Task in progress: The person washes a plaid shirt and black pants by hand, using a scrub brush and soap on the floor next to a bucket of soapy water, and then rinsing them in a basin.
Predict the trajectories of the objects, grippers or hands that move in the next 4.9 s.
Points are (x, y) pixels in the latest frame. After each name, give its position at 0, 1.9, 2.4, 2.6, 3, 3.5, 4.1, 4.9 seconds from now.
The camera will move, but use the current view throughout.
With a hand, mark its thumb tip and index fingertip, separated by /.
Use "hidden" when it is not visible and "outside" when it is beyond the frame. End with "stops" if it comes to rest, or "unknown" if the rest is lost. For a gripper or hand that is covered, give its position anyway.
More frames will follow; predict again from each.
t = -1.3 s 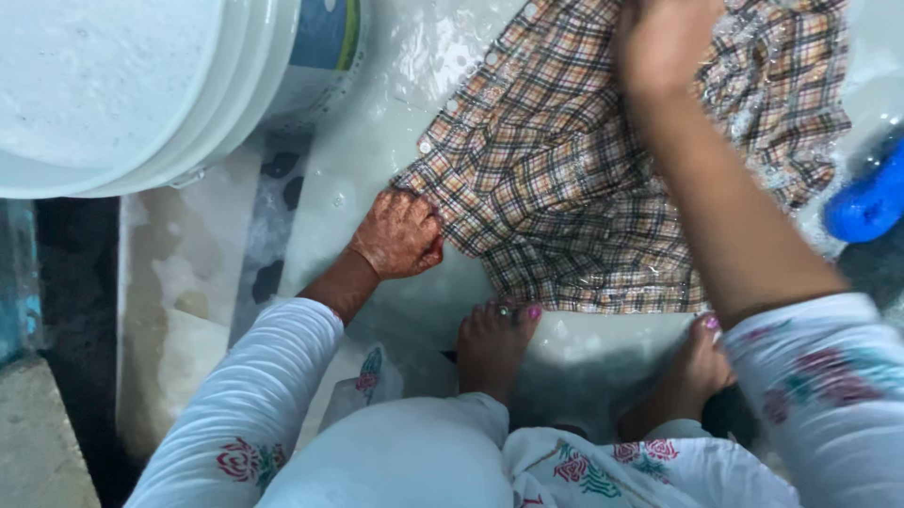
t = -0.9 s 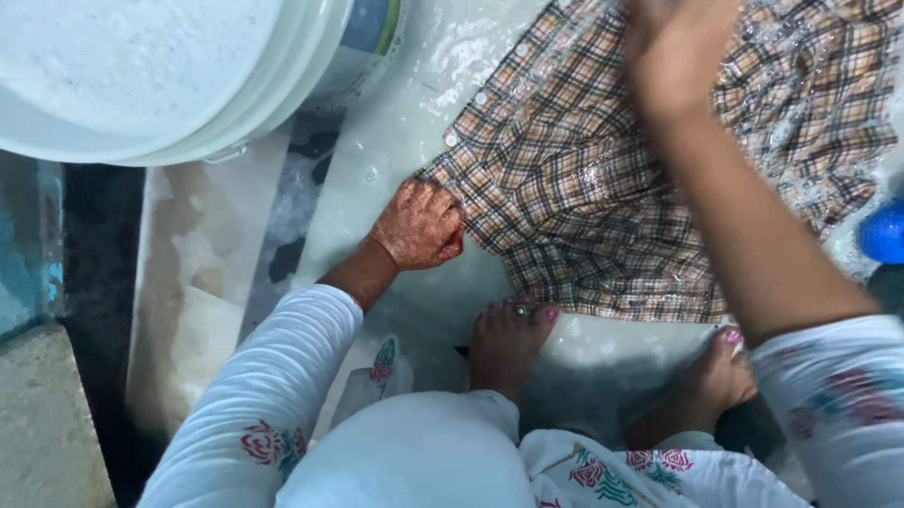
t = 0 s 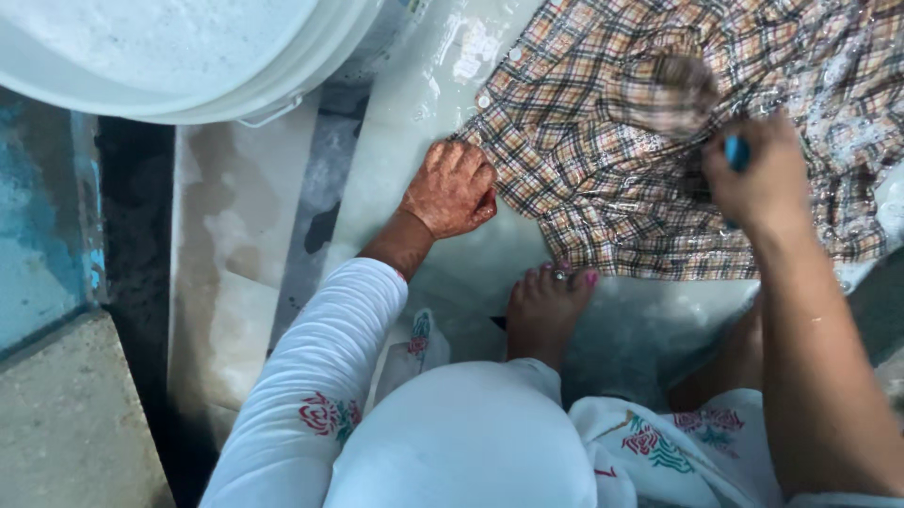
plaid shirt: (692, 113) (686, 118) (691, 105) (682, 108) (670, 100) (668, 84) (660, 97) (659, 103)
light blue soap bar: (734, 152) (538, 34) (544, 38) (535, 42) (522, 47) outside outside (814, 166)
left hand: (491, 203)/(486, 177) (474, 194)/(469, 178) (471, 196)/(462, 181) (471, 196)/(463, 180) (465, 196)/(457, 178) (475, 195)/(472, 172) (514, 221)/(522, 208) (497, 213)/(505, 203)
right hand: (723, 143)/(740, 140) (561, 70)/(524, 52) (522, 89)/(501, 49) outside (524, 91)/(504, 56) outside (878, 68)/outside (775, 182)/(803, 133)

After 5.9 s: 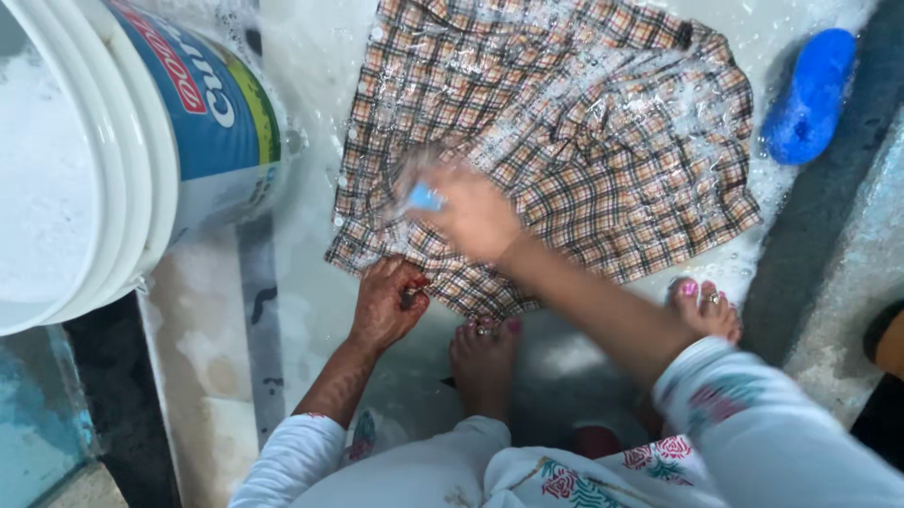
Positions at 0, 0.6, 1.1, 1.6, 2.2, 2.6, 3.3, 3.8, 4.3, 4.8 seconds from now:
plaid shirt: (544, 148) (550, 125) (598, 114) outside (559, 54) (563, 30) (533, 68) (543, 74) (554, 69) (515, 91)
light blue soap bar: (424, 199) (455, 263) (633, 195) (867, 106) (670, 127) (539, 95) (629, 86) (454, 196) (460, 197) outside
left hand: (423, 296)/(421, 282) (423, 289)/(430, 274) (569, 153)/(532, 166) outside (428, 225)/(432, 199) (447, 245)/(456, 227) (424, 273)/(433, 258) (435, 307)/(452, 288) (453, 302)/(457, 294) (440, 319)/(427, 302)
right hand: (438, 214)/(405, 212) (451, 268)/(428, 257) (763, 138)/(759, 113) outside (664, 142)/(657, 110) (531, 120)/(520, 109) (606, 108)/(638, 68) (468, 203)/(440, 193) (480, 213)/(467, 205) (583, 27)/(588, 1)

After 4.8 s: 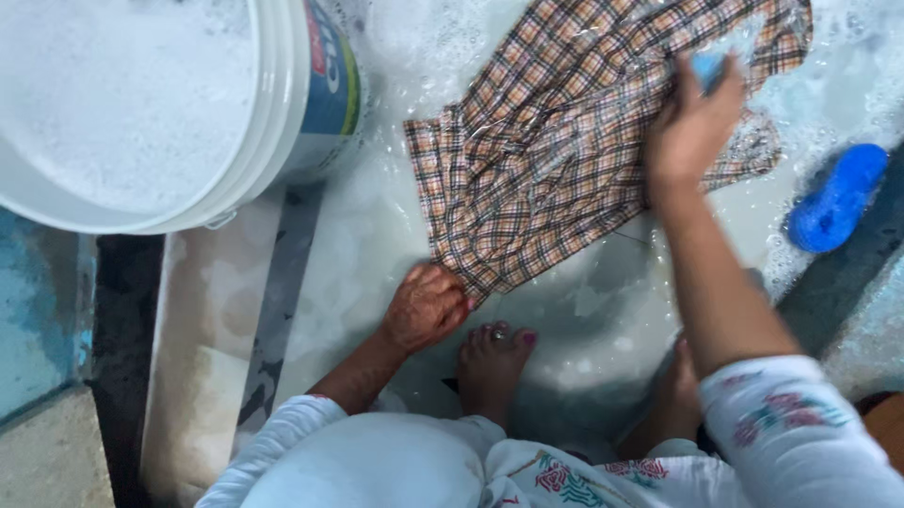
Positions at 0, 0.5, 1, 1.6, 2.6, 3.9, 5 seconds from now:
plaid shirt: (593, 127) (606, 128) (600, 120) (599, 120) (584, 113) (587, 129) (603, 153)
light blue soap bar: (706, 71) (515, 64) (444, 234) (484, 168) hidden (743, 99) outside
left hand: (470, 311)/(461, 293) (469, 305)/(409, 218) (468, 297)/(409, 212) (469, 293)/(438, 201) (452, 288)/(436, 222) (467, 302)/(441, 217) (484, 240)/(490, 227)
right hand: (674, 90)/(683, 70) (489, 98)/(506, 80) (465, 232)/(433, 225) (481, 184)/(465, 179) unknown

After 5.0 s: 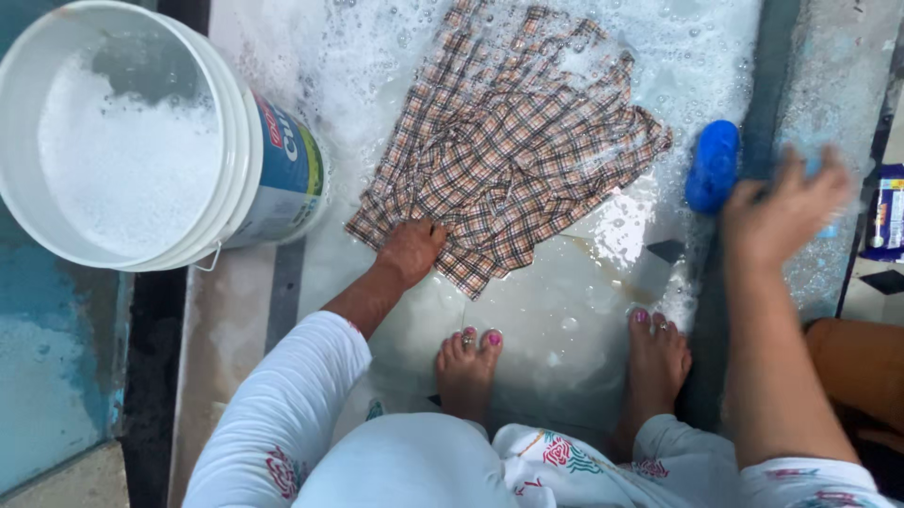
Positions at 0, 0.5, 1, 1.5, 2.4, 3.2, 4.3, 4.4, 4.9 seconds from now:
plaid shirt: (508, 155) (569, 116) (538, 135) (515, 149) (490, 154) (492, 161) (489, 155) (495, 153) (486, 165)
light blue soap bar: (826, 212) (791, 207) stops
blue scrub brush: (713, 167) (683, 210) (675, 212) (670, 165) (577, 182) (602, 178) (625, 135) (510, 200) (614, 165)
left hand: (431, 247)/(435, 237) (618, 87)/(597, 111) unknown
right hand: (759, 199)/(777, 164) (653, 222)/(675, 211) (646, 228)/(675, 200) (647, 183)/(650, 157) (567, 205)/(567, 194) (574, 200)/(582, 180) (583, 151)/(586, 148) (505, 211)/(507, 212) (570, 190)/(574, 180)

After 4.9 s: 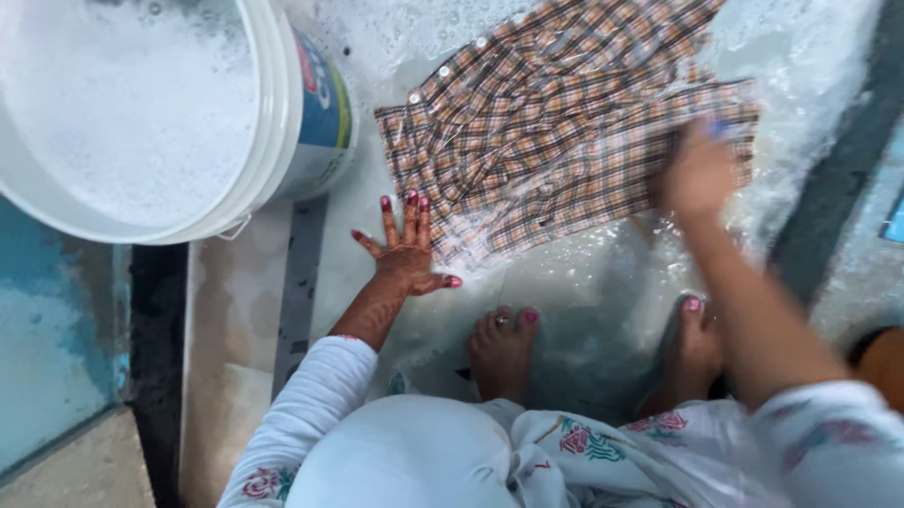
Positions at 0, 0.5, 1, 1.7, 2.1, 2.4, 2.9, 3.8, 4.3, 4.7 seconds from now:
plaid shirt: (565, 134) (572, 133) (572, 132) (569, 136) (558, 136) (560, 125) (564, 129) (576, 137) (582, 124) (579, 116)
blue scrub brush: (709, 141) (759, 137) (747, 134) (697, 144) (603, 72) (577, 146) (586, 182) (765, 141) (741, 107) (517, 174)
left hand: (463, 286)/(421, 203) (480, 256)/(461, 200) (489, 168)/(483, 129) (521, 246)/(546, 217) (508, 253)/(531, 224) (506, 256)/(531, 231) (499, 263)/(515, 237) (482, 262)/(436, 199) (479, 267)/(437, 203) (478, 267)/(438, 208)
right hand: (656, 170)/(663, 158) (730, 141)/(741, 131) (720, 147)/(736, 137) (680, 158)/(697, 142) (595, 92)/(603, 72) (588, 174)/(589, 160) (594, 208)/(595, 203) (710, 150)/(725, 143) (712, 130)/(724, 126) (532, 196)/(531, 190)

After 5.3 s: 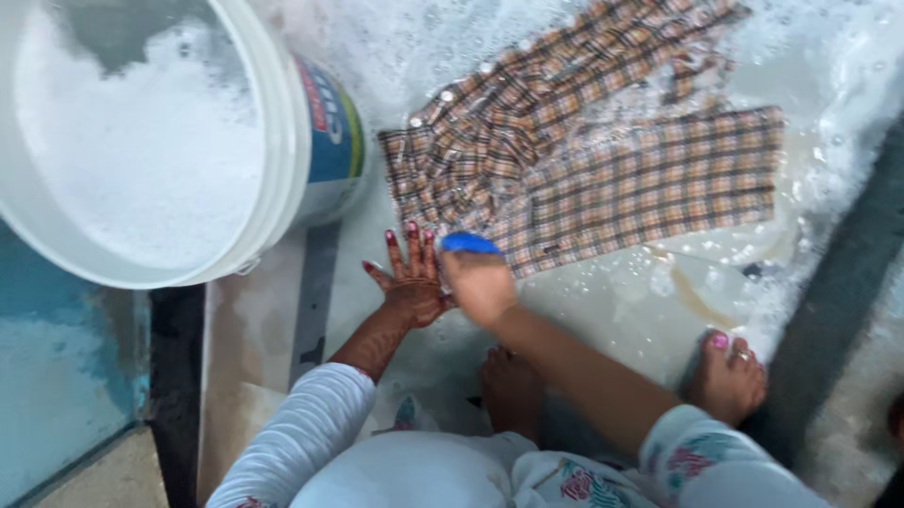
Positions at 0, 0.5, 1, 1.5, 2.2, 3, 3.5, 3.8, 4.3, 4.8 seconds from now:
plaid shirt: (579, 155) (553, 146) (540, 146) (534, 165) (545, 146) (554, 145) (559, 146) (554, 143) (546, 142) (538, 192)
blue scrub brush: (469, 250) (621, 120) (520, 172) (628, 248) (691, 95) (501, 134) (712, 17) (428, 197) (715, 10) (759, 124)
left hand: (465, 297)/(426, 231) (457, 299)/(416, 233) (452, 298)/(416, 233) (450, 303)/(413, 238) (441, 282)/(415, 239) (442, 284)/(415, 241) (444, 285)/(417, 242) (442, 289)/(412, 247) (410, 214)/(388, 214) (408, 255)/(391, 234)
right hand: (479, 246)/(475, 239) (623, 139)/(605, 123) (506, 150)/(510, 142) (609, 258)/(631, 232) (670, 120)/(673, 109) (518, 159)/(518, 140) (669, 46)/(670, 37) (461, 208)/(449, 200) (690, 29)/(705, 1) (721, 138)/(741, 132)

